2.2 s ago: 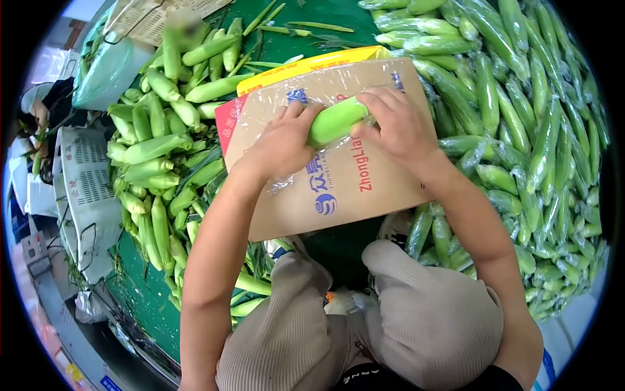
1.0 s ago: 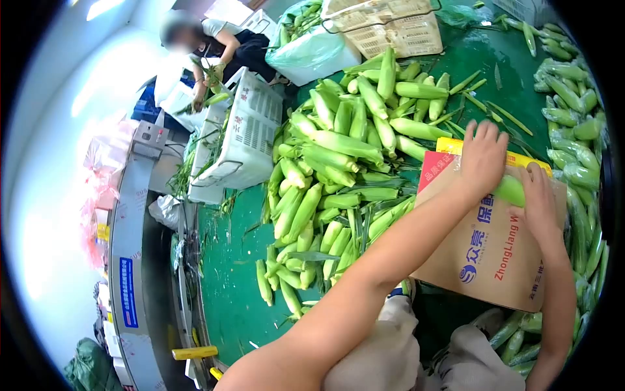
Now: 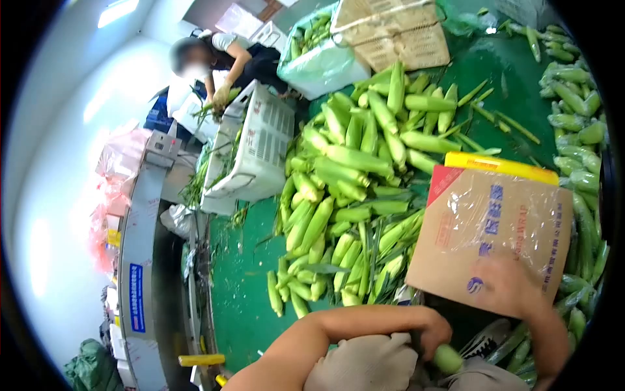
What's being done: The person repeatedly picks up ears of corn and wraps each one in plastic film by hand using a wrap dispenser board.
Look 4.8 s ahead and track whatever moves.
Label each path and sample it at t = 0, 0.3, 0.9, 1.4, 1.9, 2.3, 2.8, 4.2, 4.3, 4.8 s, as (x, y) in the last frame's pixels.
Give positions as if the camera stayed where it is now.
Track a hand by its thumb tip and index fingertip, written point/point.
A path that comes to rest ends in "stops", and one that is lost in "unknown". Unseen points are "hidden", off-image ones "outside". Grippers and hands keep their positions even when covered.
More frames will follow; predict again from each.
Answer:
green ear of corn: (444, 357) (471, 317) (575, 290) hidden hidden hidden hidden hidden hidden hidden
green ear of corn: (317, 223) (317, 223) (317, 223) (328, 216) (519, 210) (523, 217) (522, 217) (497, 222) (499, 206) (503, 256)
clear plastic wrap film: (500, 215) (500, 215) (500, 215) (500, 215) (510, 222) (517, 204) (515, 206) (505, 191) (506, 186) (498, 208)
left hand: (420, 356)/(430, 347) (453, 316)/(465, 296) (378, 191)/(375, 189) (334, 231)/(336, 231) (494, 226)/(516, 196) (495, 225)/(519, 201) (500, 229)/(522, 201) (503, 204)/(495, 184) (495, 174)/(489, 155) (487, 266)/(499, 247)
right hand: (473, 306)/(475, 271) (467, 346)/(481, 315) (584, 299)/(582, 263) (535, 287)/(545, 257) (549, 249)/(552, 239) (552, 222)/(556, 217) (560, 237)/(558, 240) (502, 248)/(513, 209) (506, 227)/(515, 187) (517, 207)/(509, 187)

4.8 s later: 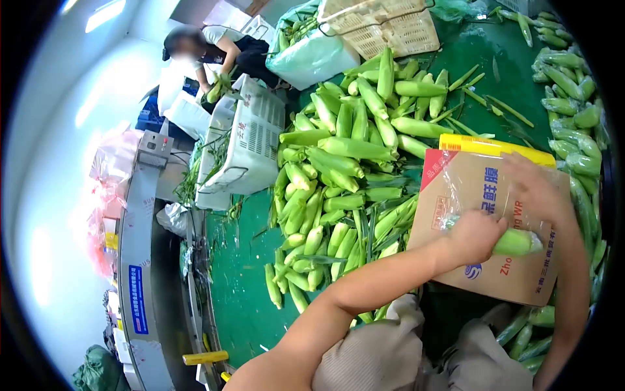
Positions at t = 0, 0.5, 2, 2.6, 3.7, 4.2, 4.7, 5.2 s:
green ear of corn: (501, 239) (450, 344) hidden hidden hidden hidden hidden hidden
green ear of corn: hidden hidden hidden hidden (340, 206) (363, 201) (524, 207) (518, 206)
clear plastic wrap film: (493, 191) (492, 205) (492, 205) (492, 205) (492, 205) (492, 205) (492, 205) (499, 188)
left hand: (485, 249)/(496, 230) (425, 347)/(438, 340) (357, 212)/(354, 193) (358, 215)/(361, 200) (344, 216)/(339, 221) (363, 239)/(366, 210) (499, 225)/(519, 189) (492, 217)/(517, 185)
right hand: (513, 189)/(503, 169) (463, 311)/(464, 273) (552, 262)/(554, 245) (537, 269)/(537, 259) (531, 272)/(531, 268) (541, 264)/(547, 235) (547, 255)/(546, 240) (546, 199)/(548, 189)

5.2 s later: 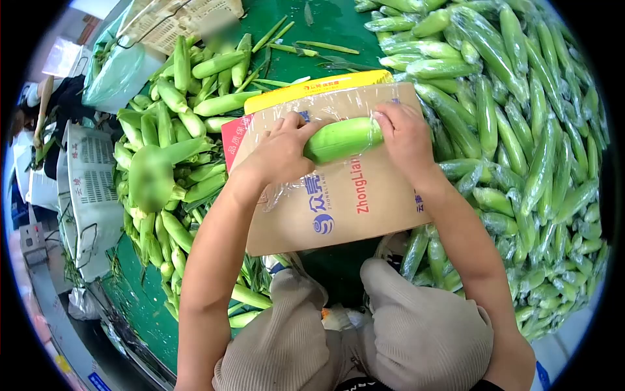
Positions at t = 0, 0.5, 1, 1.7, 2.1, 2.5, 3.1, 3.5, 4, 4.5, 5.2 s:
green ear of corn: (342, 140) (321, 127) (314, 203) (339, 172) (359, 241) (328, 290) (350, 166) hidden hidden hidden hidden
green ear of corn: (136, 178) (136, 178) (136, 178) (136, 178) (136, 178) (136, 178) (136, 178) (134, 168) (314, 145) (349, 155) (321, 180)
clear plastic wrap film: (327, 127) (318, 142) (322, 140) (327, 124) (323, 145) (328, 148) (328, 148) (328, 148) (328, 148) (325, 140) (322, 133)
left hand: (312, 166)/(332, 118) (278, 202)/(257, 159) (305, 212)/(303, 196) (325, 183)/(327, 151) (332, 269)/(341, 235) (302, 312)/(329, 273) (357, 258)/(364, 246) (152, 174)/(133, 177) (279, 170)/(283, 131) (317, 174)/(329, 138) (242, 197)/(243, 192)
right hand: (380, 118)/(379, 107) (357, 147)/(366, 115) (350, 222)/(353, 187) (342, 180)/(340, 162) (319, 178)/(297, 145) (356, 310)/(339, 278) (391, 187)/(355, 185) (545, 171)/(543, 146) (401, 200)/(392, 163) (403, 161)/(403, 147) (361, 192)/(349, 157)

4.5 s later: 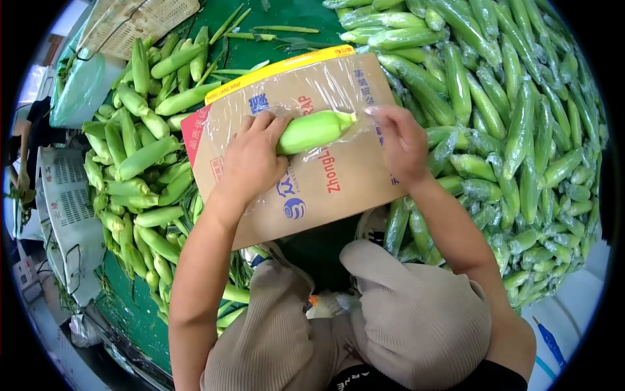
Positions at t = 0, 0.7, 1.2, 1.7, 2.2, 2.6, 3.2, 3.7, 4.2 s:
green ear of corn: (310, 132) (284, 163) (265, 112) (328, 159) (309, 266) (311, 217) hidden hidden hidden
green ear of corn: (148, 156) (148, 156) (148, 156) (148, 156) (148, 156) (148, 156) (152, 145) (306, 115) (281, 119)
clear plastic wrap film: (288, 122) (285, 115) (287, 85) (291, 110) (289, 132) (289, 132) (289, 132) (308, 120) (288, 119)
left hand: (279, 157)/(289, 118) (205, 191)/(205, 187) (252, 87)/(241, 64) (304, 182)/(306, 143) (295, 289)/(301, 260) (337, 324)/(318, 296) (147, 171)/(135, 152) (283, 143)/(280, 102) (253, 188)/(228, 145)
right hand: (370, 132)/(368, 117) (329, 170)/(312, 135) (287, 124)/(275, 84) (277, 143)/(256, 110) (339, 294)/(306, 250) (360, 127)/(313, 129) (452, 129)/(442, 97) (394, 131)/(395, 127) (320, 135)/(316, 96)

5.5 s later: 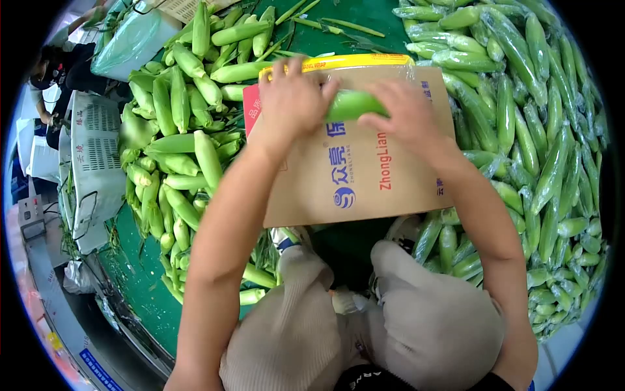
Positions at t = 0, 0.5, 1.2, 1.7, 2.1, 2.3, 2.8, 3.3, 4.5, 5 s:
green ear of corn: (347, 105) (360, 147) (331, 255) (309, 178) hidden hidden hidden hidden hidden hidden
green ear of corn: (208, 159) (208, 159) (208, 159) (224, 155) (228, 154) (190, 176) (383, 110) (347, 112) (339, 103) (372, 194)
clear plastic wrap film: (347, 80) (344, 104) (348, 124) (348, 124) (348, 124) (348, 124) (358, 105) (340, 101) (339, 84) (347, 113)
left hand: (336, 83)/(317, 70) (341, 158)/(359, 123) (316, 278)/(332, 238) (347, 214)/(343, 166) (238, 180)/(221, 172) (204, 176)/(207, 177) (346, 139)/(352, 102) (311, 160)/(275, 131) (337, 122)/(351, 85) (340, 223)/(346, 194)
right hand: (364, 127)/(366, 81) (376, 163)/(367, 132) (354, 278)/(340, 238) (336, 258)/(330, 247) (489, 148)/(482, 103) (434, 171)/(430, 134) (448, 143)/(447, 136) (383, 105)/(386, 90) (357, 127)/(354, 86) (338, 148)/(319, 108)

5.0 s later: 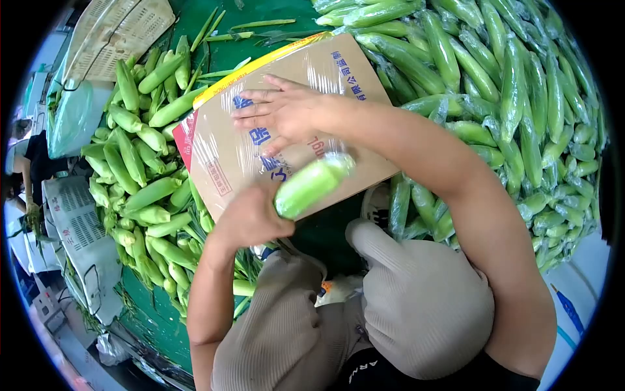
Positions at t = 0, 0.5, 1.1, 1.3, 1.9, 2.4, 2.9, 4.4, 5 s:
green ear of corn: (309, 187) (286, 253) hidden hidden hidden hidden hidden hidden hidden
green ear of corn: (198, 195) (198, 195) (193, 163) (167, 183) (273, 115) (264, 106) (249, 112) (242, 185) hidden
clear plastic wrap film: (273, 112) (274, 126) (274, 126) (274, 126) (265, 96) (257, 100) (254, 87) (241, 132) (241, 132)
left hand: (288, 224)/(288, 194) (259, 283)/(269, 232) (207, 176)/(191, 176) (176, 198)/(180, 190) (261, 148)/(258, 106) (204, 170)/(204, 162) (224, 94)/(200, 79) (248, 205)/(212, 164) (153, 191)/(132, 212)
right hand: (267, 153)/(238, 122) (329, 263)/(303, 232) (495, 96)/(446, 35) (371, 143)/(350, 103) (304, 110)/(301, 84) (306, 122)/(295, 83) (277, 132)/(257, 94) (289, 253)/(265, 211) (362, 165)/(345, 124)

